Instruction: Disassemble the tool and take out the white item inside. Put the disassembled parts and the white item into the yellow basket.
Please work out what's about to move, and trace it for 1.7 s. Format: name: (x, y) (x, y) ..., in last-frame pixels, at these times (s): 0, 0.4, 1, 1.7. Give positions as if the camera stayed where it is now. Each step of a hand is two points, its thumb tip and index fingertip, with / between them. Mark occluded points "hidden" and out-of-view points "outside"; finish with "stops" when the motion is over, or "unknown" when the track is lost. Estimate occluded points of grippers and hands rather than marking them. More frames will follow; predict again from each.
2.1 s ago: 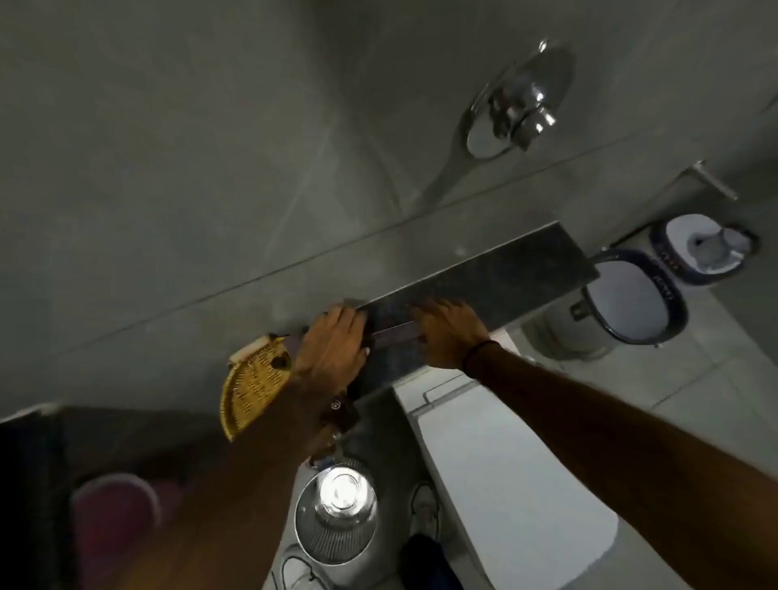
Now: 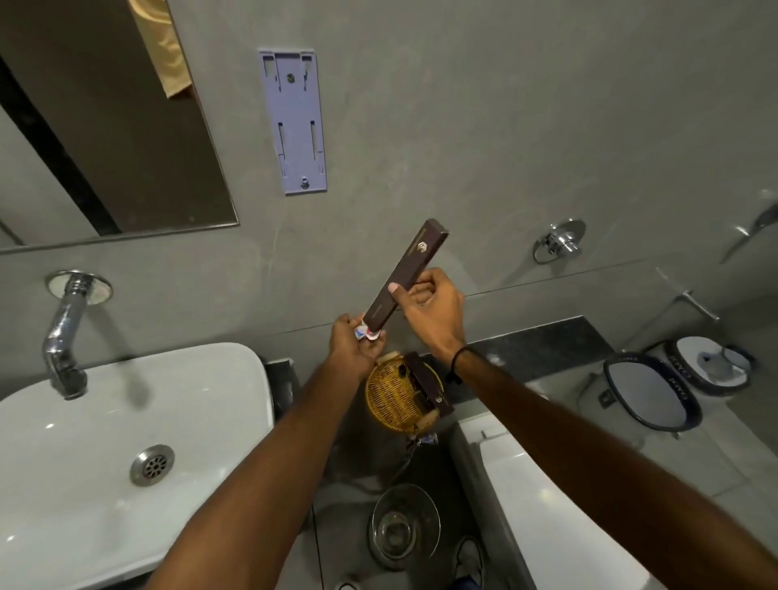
long dark brown box: (405, 275) (447, 241) (451, 450) hidden
white toothbrush with small blue toothpaste tube: (362, 332) (368, 346) (377, 365) (397, 403)
right hand: (391, 289)/(407, 285) (438, 248)/(447, 250) (438, 446)/(446, 415) (405, 398)/(407, 397)

